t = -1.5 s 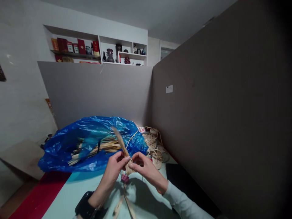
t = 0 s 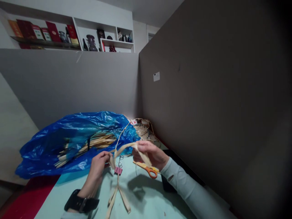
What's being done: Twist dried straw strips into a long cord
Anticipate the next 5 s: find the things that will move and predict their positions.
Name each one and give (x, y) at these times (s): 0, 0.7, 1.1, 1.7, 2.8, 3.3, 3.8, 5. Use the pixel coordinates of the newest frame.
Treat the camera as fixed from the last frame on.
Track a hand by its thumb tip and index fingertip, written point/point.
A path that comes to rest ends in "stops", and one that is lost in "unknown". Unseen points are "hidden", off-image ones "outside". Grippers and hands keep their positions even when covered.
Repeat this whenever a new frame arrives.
wide dried straw strip: (135, 147) (129, 150) (128, 155) (126, 156) (127, 163) (126, 164) (117, 155) (166, 161)
narrow dried straw strip: (112, 160) (119, 145) (119, 146) (119, 145) (123, 149) (122, 149) (114, 148) (159, 137)
thin dried straw strip: hidden hidden hidden hidden hidden hidden (151, 125) (159, 164)
left hand: (112, 157)/(112, 156) (129, 153)/(126, 152) (129, 156)/(126, 157) (130, 157)/(126, 158) (130, 159)/(128, 162) (128, 159)/(125, 161) (122, 154)/(117, 159) (107, 173)/(104, 176)
right hand: (137, 149)/(138, 152) (129, 151)/(130, 152) (127, 155)/(128, 156) (127, 157)/(129, 157) (129, 159)/(130, 161) (125, 159)/(128, 160) (152, 133)/(152, 132) (157, 137)/(154, 145)

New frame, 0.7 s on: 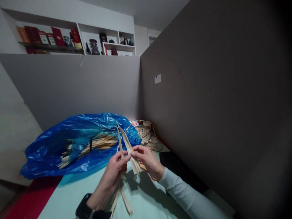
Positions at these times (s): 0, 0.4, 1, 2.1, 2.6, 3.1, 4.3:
wide dried straw strip: (130, 151) (129, 157) (127, 158) (129, 165) (127, 166) (118, 157) (167, 163)
narrow dried straw strip: (120, 146) (121, 147) (120, 147) (125, 151) (123, 150) (115, 150) (161, 139)
thin dried straw strip: hidden hidden hidden hidden hidden (153, 127) (161, 166)
left hand: (131, 154)/(128, 154) (131, 158)/(127, 159) (131, 159)/(128, 159) (132, 161)/(130, 163) (130, 161)/(126, 163) (124, 156)/(119, 161) (108, 174)/(105, 177)
right hand: (130, 153)/(131, 153) (128, 157)/(130, 157) (128, 158)/(130, 159) (130, 161)/(131, 162) (127, 161)/(130, 162) (153, 135)/(153, 134) (158, 138)/(156, 147)

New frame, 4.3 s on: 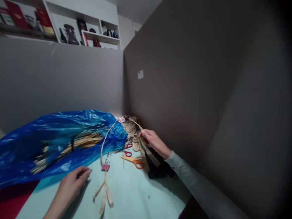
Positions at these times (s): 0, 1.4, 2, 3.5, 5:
twisted straw cord: (104, 141) (97, 144) (96, 143) (102, 141) (100, 142)
pink binder clip: (105, 167) (104, 164) (105, 163) (106, 161) (107, 162)
narrow dried straw strip: (143, 131) (112, 173) (114, 170) (126, 187) (114, 180)
left hand: (92, 171)/(89, 175) (107, 174)/(103, 178) (108, 173)/(105, 179) (111, 173)/(109, 174) (108, 172)/(109, 174)
right hand: (140, 131)/(138, 139) (105, 184)/(108, 184) (107, 176)/(110, 183) (105, 171)/(109, 173) (114, 175)/(116, 180)

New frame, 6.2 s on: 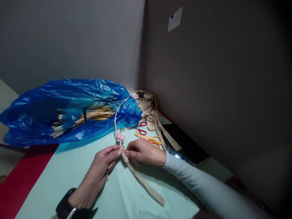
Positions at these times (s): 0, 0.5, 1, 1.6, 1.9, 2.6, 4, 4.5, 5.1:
narrow dried straw strip: (142, 181) (139, 186) (146, 197) (123, 153) (156, 182) (149, 180) hidden (142, 184) (140, 181)
left hand: (123, 150)/(123, 149) (127, 151)/(124, 148) (122, 151)/(123, 151) (125, 153)/(121, 150) (123, 154)/(117, 152) (125, 157)/(126, 158) (124, 153)/(126, 155) (127, 154)/(123, 151) (128, 165)/(130, 161)
right hand: (126, 150)/(129, 154) (125, 156)/(128, 159) (122, 166)/(123, 164) (123, 156)/(121, 161) (124, 153)/(126, 160) (125, 153)/(124, 158) (120, 166)/(122, 162) (122, 153)/(125, 159) (126, 154)/(123, 157)

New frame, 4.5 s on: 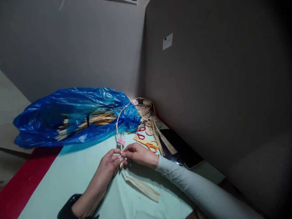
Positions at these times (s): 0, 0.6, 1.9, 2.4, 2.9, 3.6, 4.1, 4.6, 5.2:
wide dried straw strip: (166, 142) (166, 142) (166, 142) (167, 142) (168, 142) (133, 158) (156, 183) (156, 189) (156, 192)
narrow dried straw strip: (139, 185) (138, 182) (117, 172) hidden hidden (113, 188) (113, 193) stops
left hand: (126, 156)/(122, 154) (127, 167)/(129, 163) (129, 156)/(127, 157) unknown
right hand: (122, 155)/(124, 161) (125, 157)/(122, 159) (128, 156)/(124, 160) (149, 125)/(149, 127) (156, 122)/(153, 125) (128, 159)/(130, 160) (135, 161)/(135, 163) (134, 165)/(135, 166) (132, 165)/(134, 169)

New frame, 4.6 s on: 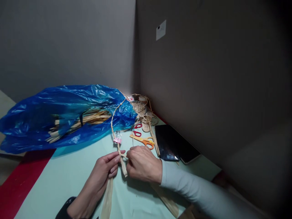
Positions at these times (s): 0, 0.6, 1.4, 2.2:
wide dried straw strip: (153, 186) (153, 189) (146, 178) (123, 163)
right hand: (130, 164)/(132, 164) (128, 164)/(130, 167) (127, 156)/(130, 162) (118, 183)/(119, 180)

